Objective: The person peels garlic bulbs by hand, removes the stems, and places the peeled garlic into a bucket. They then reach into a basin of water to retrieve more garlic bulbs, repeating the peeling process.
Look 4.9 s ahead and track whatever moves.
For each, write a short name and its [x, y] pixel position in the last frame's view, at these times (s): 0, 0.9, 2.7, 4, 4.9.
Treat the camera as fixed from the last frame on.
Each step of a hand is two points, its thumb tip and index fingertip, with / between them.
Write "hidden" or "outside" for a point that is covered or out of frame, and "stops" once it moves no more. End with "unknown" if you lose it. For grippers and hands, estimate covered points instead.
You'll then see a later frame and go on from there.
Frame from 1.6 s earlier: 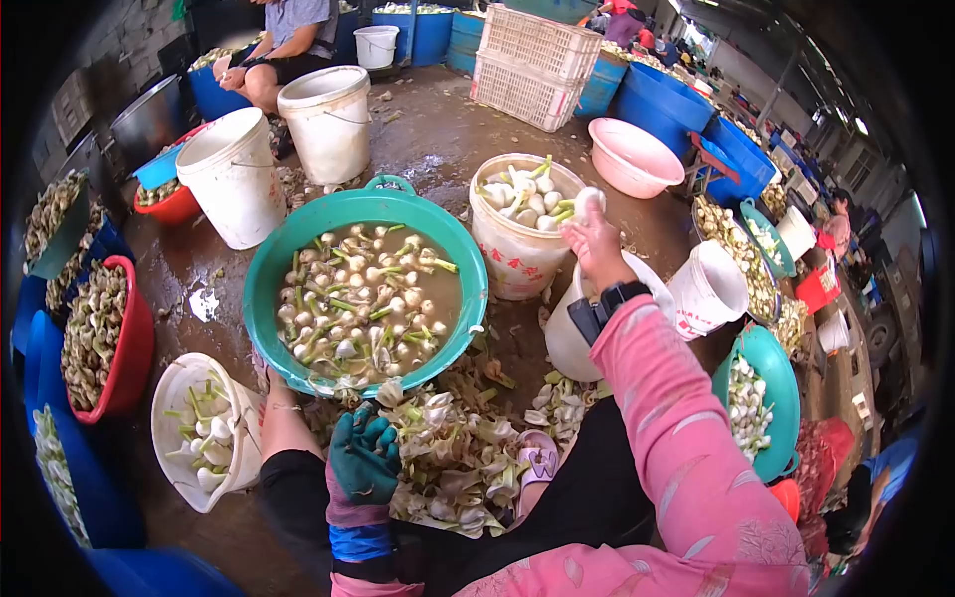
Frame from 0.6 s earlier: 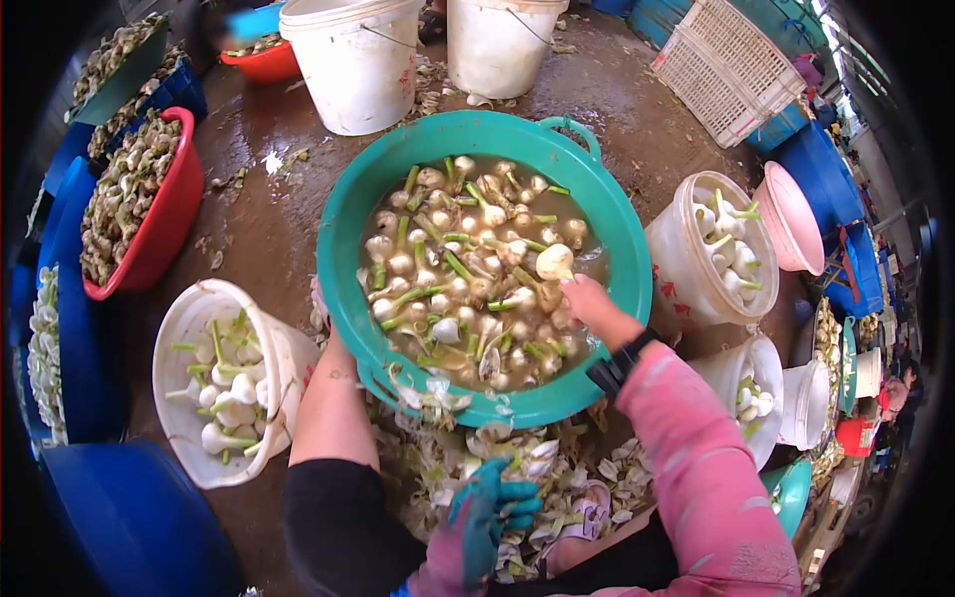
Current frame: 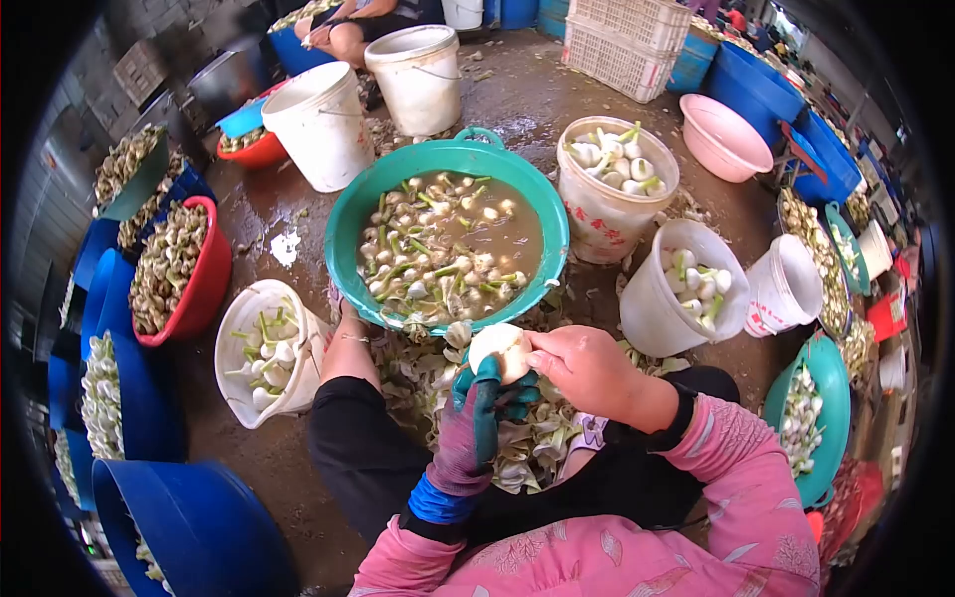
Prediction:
garlic bulb with stem: [498, 352] [421, 370] [455, 373] [606, 124] [606, 124]
garlic bulb with stem: hidden hidden hidden [483, 275] [489, 362]
left hand: [488, 360]/[517, 360] [423, 369]/[464, 377] [454, 366]/[504, 351] [448, 334]/[471, 340] [499, 377]/[515, 372]
right hand: [536, 355]/[533, 347] [532, 366]/[522, 360] [563, 329]/[567, 319] [477, 255]/[483, 259] [537, 380]/[547, 374]

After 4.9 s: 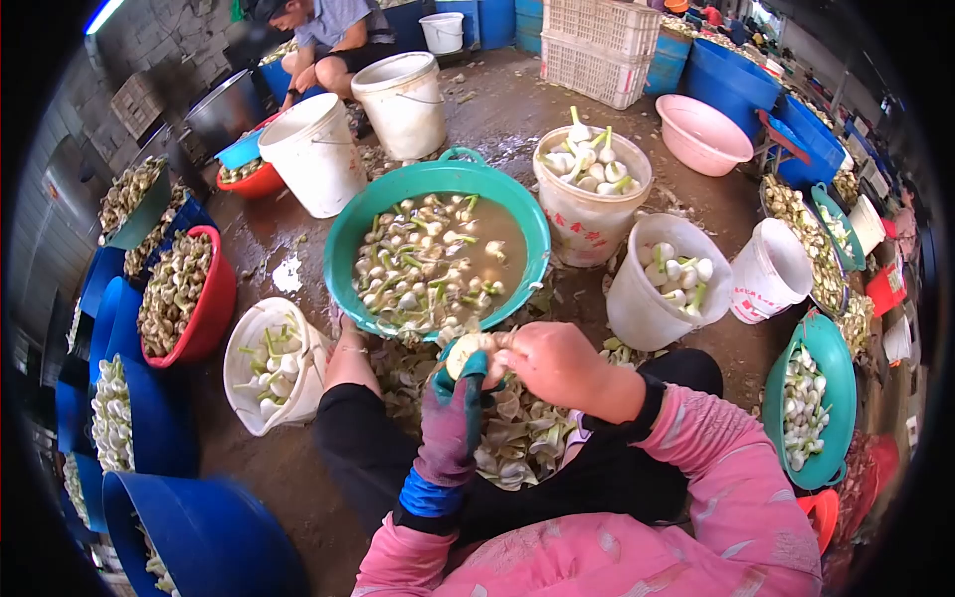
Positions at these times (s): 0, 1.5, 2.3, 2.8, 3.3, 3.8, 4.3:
garlic bulb with stem: [472, 355] [457, 357] [411, 337] [570, 214] [615, 153] stops
garlic bulb with stem: hidden hidden hidden hidden hidden [451, 304] [489, 356]
left hand: [472, 358]/[489, 356] [461, 357]/[473, 341] [370, 330]/[387, 324] [453, 339]/[462, 331] [441, 324]/[459, 334] [423, 308]/[455, 303] [493, 360]/[495, 343]
right hand: [505, 359]/[516, 355] [502, 339]/[509, 372] [525, 316]/[523, 333] [587, 200]/[556, 206] [495, 263]/[502, 266] [473, 304]/[471, 304] [525, 352]/[514, 342]

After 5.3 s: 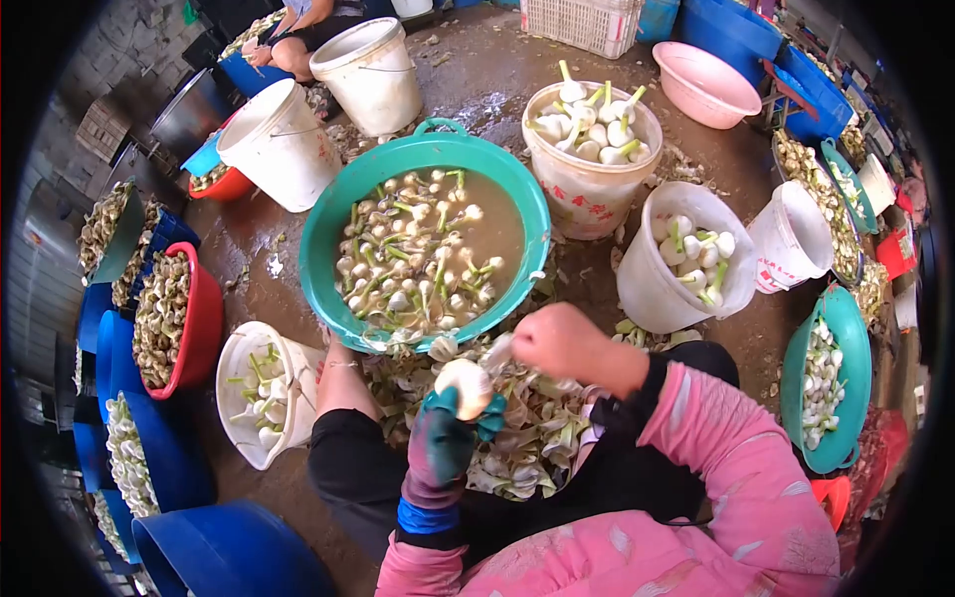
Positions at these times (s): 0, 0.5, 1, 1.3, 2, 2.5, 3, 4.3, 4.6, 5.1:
garlic bulb with stem: [464, 388] [446, 409] [481, 422] [466, 400] [468, 405] [444, 436] [485, 429] hidden hidden hidden
garlic bulb with stem: hidden hidden hidden hidden hidden hidden hidden [462, 238] [453, 323] [491, 416]
left hand: [436, 390]/[463, 371] [415, 402]/[463, 387] [461, 433]/[492, 404] [484, 419]/[477, 379] [447, 411]/[469, 383] [399, 449]/[442, 411] [481, 444]/[485, 426] [427, 353]/[455, 354] [438, 345]/[431, 325] [481, 423]/[501, 421]
right hand: [524, 351]/[538, 349] [502, 403]/[501, 407] [526, 382]/[529, 381] [496, 401]/[514, 421] [494, 400]/[488, 415] [591, 304]/[568, 327] [516, 383]/[517, 375] [467, 248]/[474, 244] [440, 280]/[448, 325] [509, 417]/[530, 427]

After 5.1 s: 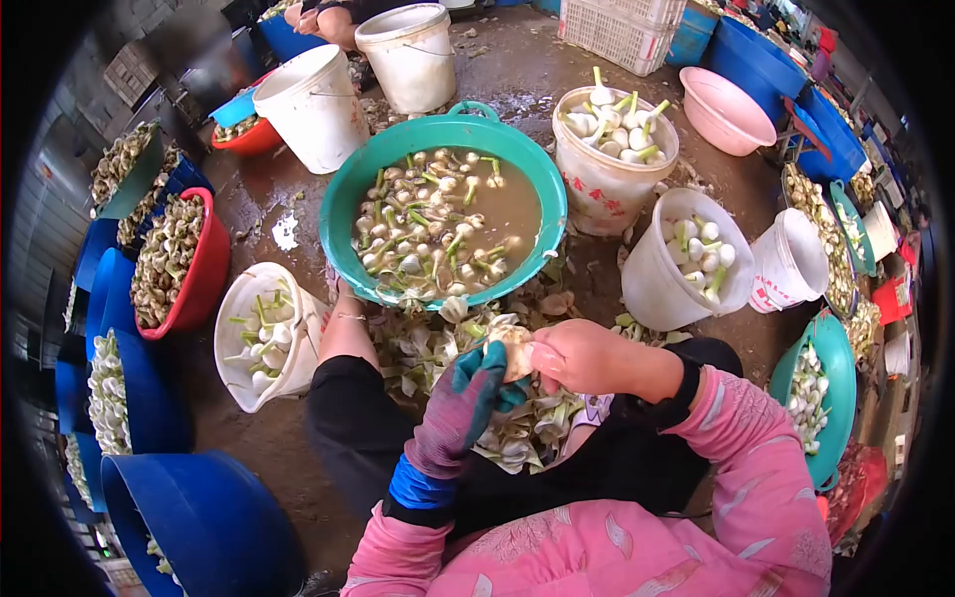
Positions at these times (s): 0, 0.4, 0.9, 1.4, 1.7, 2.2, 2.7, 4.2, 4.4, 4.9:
garlic bulb with stem: [510, 352] [461, 366] [457, 341] [433, 354] [444, 363] [490, 407] [477, 371] [471, 378] [474, 348] [387, 335]
left hand: [503, 355]/[517, 361] [428, 356]/[475, 343] [431, 335]/[469, 322] [387, 343]/[457, 319] [394, 351]/[456, 327] [471, 375]/[505, 358] [478, 366]/[477, 342] [475, 388]/[472, 333] [474, 366]/[457, 319] [327, 337]/[353, 341]
right hand: [529, 353]/[545, 370] [536, 347]/[549, 345] [491, 321]/[485, 316] [520, 356]/[506, 341] [530, 368]/[519, 359] [540, 301]/[553, 306] [514, 367]/[525, 387] [510, 374]/[506, 415] [502, 352]/[491, 377] [532, 349]/[525, 368]

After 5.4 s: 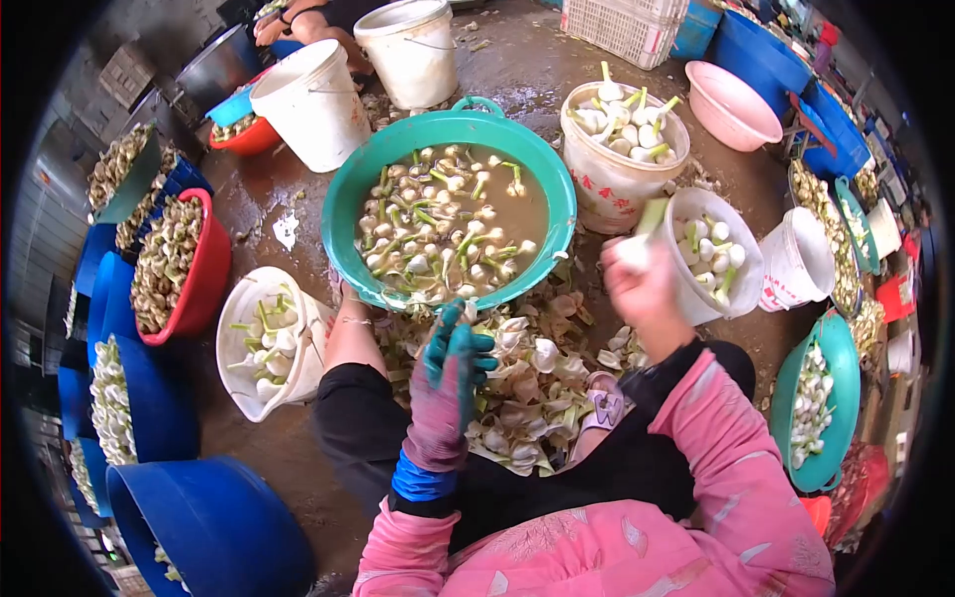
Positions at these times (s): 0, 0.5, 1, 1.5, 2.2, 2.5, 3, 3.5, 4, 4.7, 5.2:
garlic bulb with stem: hidden hidden [485, 319] [504, 372] [449, 367] [476, 380] [488, 400] [458, 382] [466, 388] [469, 401] [451, 387]
left hand: [466, 333]/[468, 309] [438, 315]/[456, 314] [490, 328]/[496, 316] [491, 373]/[521, 360] [424, 370]/[461, 348] [453, 378]/[490, 354] [500, 405]/[493, 377] [449, 382]/[459, 352] [468, 389]/[465, 356] [479, 406]/[460, 371] [433, 385]/[454, 363]
right hand: [646, 243]/[617, 247] [519, 245]/[517, 242] [483, 290]/[486, 323] [535, 369]/[521, 360] [533, 340]/[537, 339] [514, 381]/[508, 375] [520, 400]/[531, 397] [507, 387]/[510, 394] [514, 395]/[503, 417] [523, 413]/[534, 403] [517, 400]/[520, 380]

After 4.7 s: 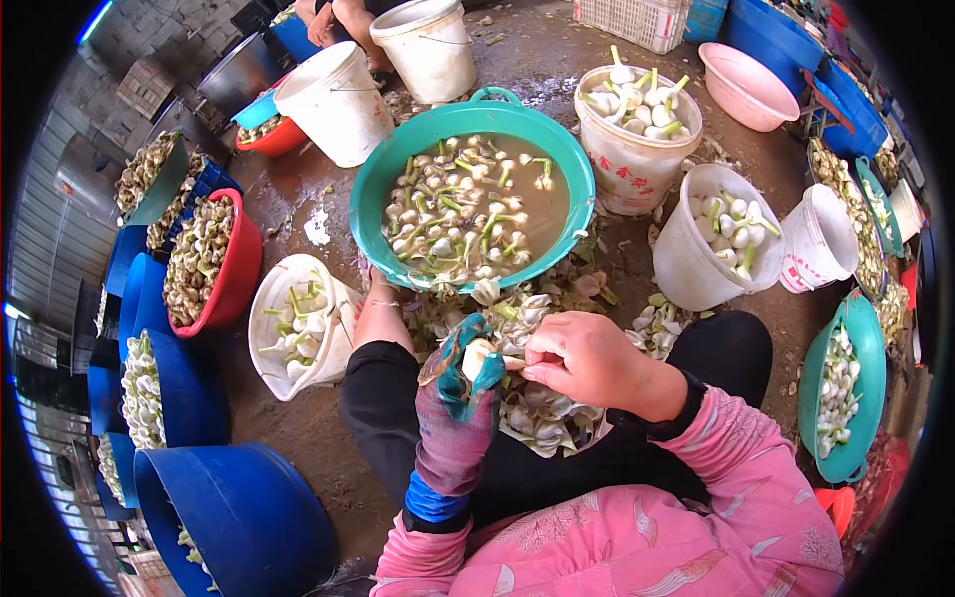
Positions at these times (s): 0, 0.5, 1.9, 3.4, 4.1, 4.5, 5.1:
garlic bulb with stem: [480, 360] [466, 350] [486, 359] [496, 411] [513, 418] [490, 402] [481, 381]
left hand: [490, 364]/[473, 331] [448, 346]/[470, 328] [472, 361]/[485, 329] [501, 414]/[517, 377] [522, 422]/[527, 394] [493, 402]/[504, 372] [459, 385]/[485, 343]
right hand: [533, 372]/[544, 362] [526, 357]/[530, 339] [528, 355]/[518, 372] [531, 403]/[520, 384] [540, 405]/[556, 398] [542, 381]/[555, 379] [537, 370]/[546, 391]

